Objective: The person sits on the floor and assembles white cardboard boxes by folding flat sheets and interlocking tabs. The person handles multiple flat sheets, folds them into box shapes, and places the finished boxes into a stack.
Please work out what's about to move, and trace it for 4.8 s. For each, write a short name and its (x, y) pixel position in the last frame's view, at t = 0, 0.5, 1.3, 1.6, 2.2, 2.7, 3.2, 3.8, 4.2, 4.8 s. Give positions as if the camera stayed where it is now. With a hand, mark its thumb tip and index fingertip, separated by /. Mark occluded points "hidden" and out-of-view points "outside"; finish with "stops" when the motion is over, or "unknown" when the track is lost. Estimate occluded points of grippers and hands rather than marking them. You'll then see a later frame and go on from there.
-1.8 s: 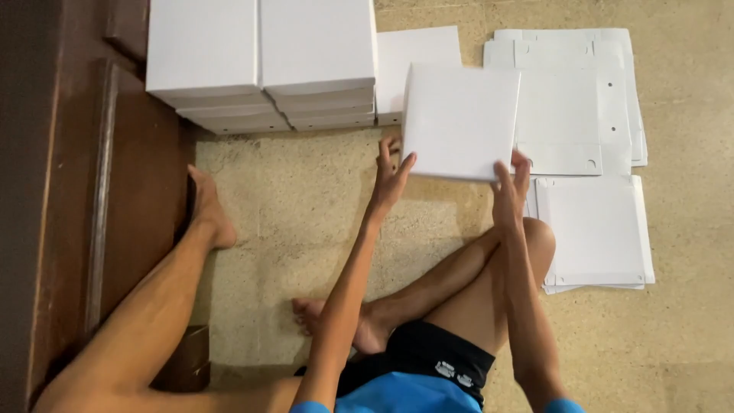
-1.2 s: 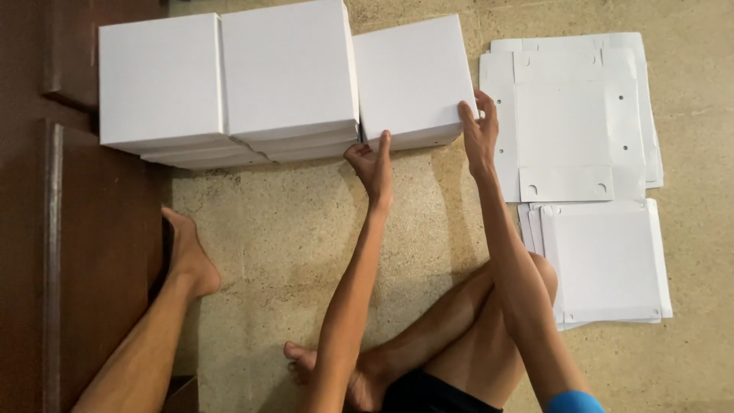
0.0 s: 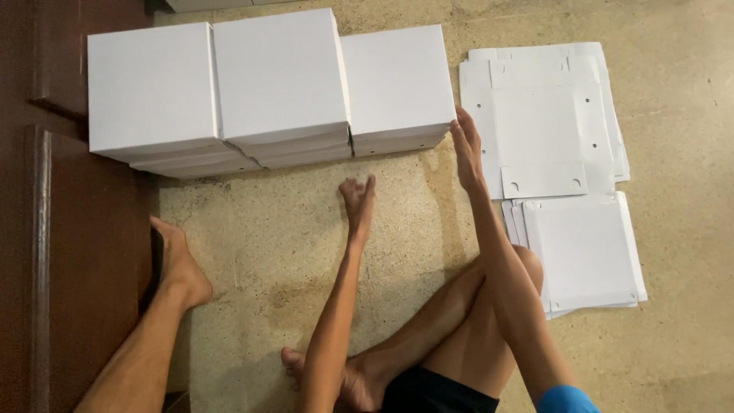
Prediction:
foldable white cardboard box sheet: (537, 128) (537, 128) (537, 128) (537, 128) (537, 120) (536, 119) (543, 116) (705, 107) (669, 255) (378, 267)
left hand: (371, 173)/(354, 179) (394, 232)/(392, 230) (439, 206)/(428, 184) (477, 178)/(456, 154) (490, 171)/(471, 149) (499, 158)/(474, 140) (535, 132)/(512, 113) (660, 161)/outside (564, 214)/(573, 215) (264, 231)/(279, 233)
right hand: (452, 116)/(453, 102) (440, 183)/(438, 177) (492, 180)/(495, 166) (565, 174)/(594, 169) (572, 164)/(617, 158) (564, 168)/(610, 159) (576, 159)/(606, 155) (601, 155)/(613, 149) (609, 187)/(606, 182) (436, 234)/(446, 226)

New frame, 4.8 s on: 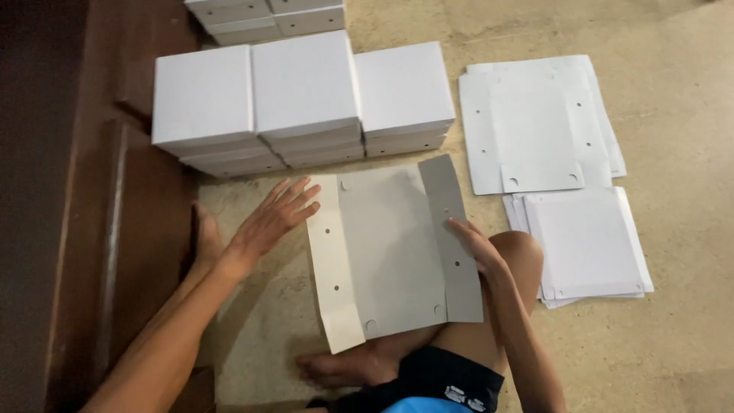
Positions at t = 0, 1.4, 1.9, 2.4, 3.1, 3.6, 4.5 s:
foldable white cardboard box sheet: (392, 250) (371, 233) (369, 228) (367, 229) (366, 231) (358, 232) (348, 237)
left hand: (293, 212)/(306, 214) (172, 267)/(142, 286) outside (207, 260)/(189, 282) (351, 286)/(316, 272) (330, 304)/(305, 279) (367, 328)/(361, 297)
right hand: (444, 215)/(454, 214) (425, 228)/(429, 205) (432, 232)/(434, 203) (424, 235)/(435, 205) (389, 290)/(386, 260) (377, 300)/(379, 270) (406, 261)/(388, 259)

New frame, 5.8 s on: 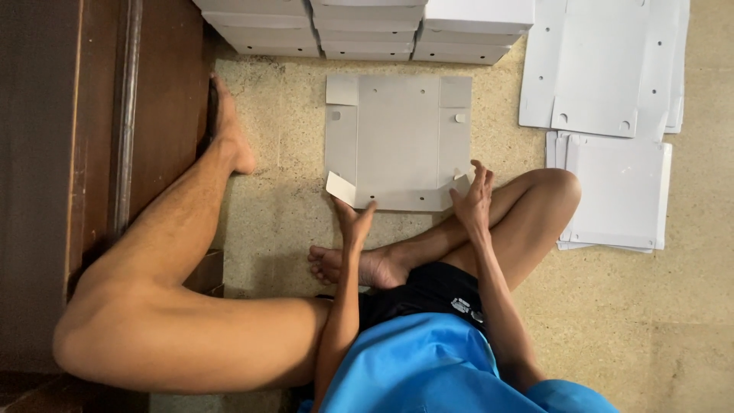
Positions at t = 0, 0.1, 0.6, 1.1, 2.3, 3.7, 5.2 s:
left hand: (377, 197)/(330, 188) (364, 195)/(334, 187) (368, 188)/(353, 173) (364, 170)/(355, 167) (353, 170)/(324, 164) (360, 182)/(350, 176) (356, 175)/(348, 155)
right hand: (452, 192)/(474, 161) (453, 191)/(474, 162) (447, 190)/(456, 165) (450, 169)/(445, 168) (443, 174)/(456, 158) (434, 183)/(439, 160) (432, 178)/(439, 167)

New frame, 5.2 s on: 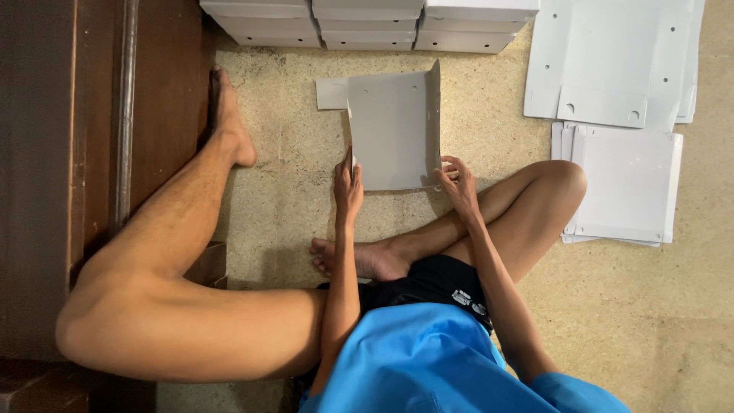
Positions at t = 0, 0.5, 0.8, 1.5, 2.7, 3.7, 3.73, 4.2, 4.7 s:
foldable white cardboard box sheet: (391, 132) (391, 132) (390, 132) (388, 134) (369, 142) stops
left hand: (357, 167)/(349, 147) (358, 165)/(351, 147) (358, 166)/(351, 148) (358, 171)/(348, 153) (419, 195)/(419, 161) (420, 195)/(420, 182) stops
right hand: (435, 169)/(442, 158) (435, 169)/(440, 158) (434, 170)/(439, 158) (430, 172)/(436, 160) (423, 180)/(423, 168) (425, 186)/(432, 176) stops

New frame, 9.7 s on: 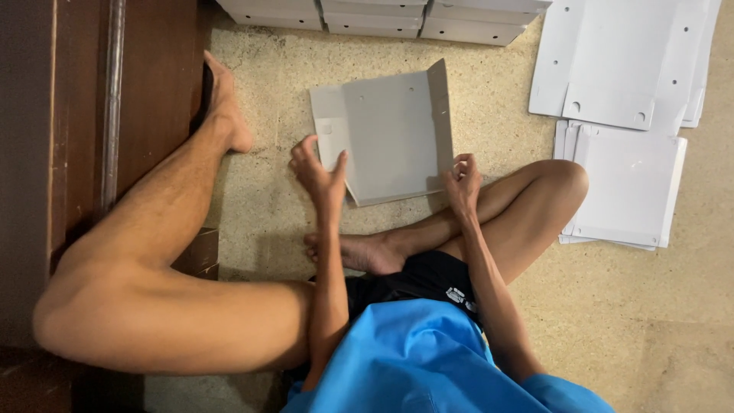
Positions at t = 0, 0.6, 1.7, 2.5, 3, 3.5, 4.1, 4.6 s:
foldable white cardboard box sheet: (388, 137) (399, 134) (420, 126) stops
left hand: (346, 153)/(314, 136) (371, 173)/(352, 155) (375, 170)/(365, 150) (377, 175)/(366, 155) (378, 175)/(368, 156) (374, 167)/(367, 153) (377, 170)/(369, 155) (385, 173)/(374, 160)
right hand: (451, 176)/(456, 162) (448, 173)/(454, 164) (380, 185)/(383, 171) (386, 184)/(384, 173) (384, 185)/(384, 175) (382, 183)/(383, 173) (383, 186)/(381, 169) (379, 188)/(384, 175)

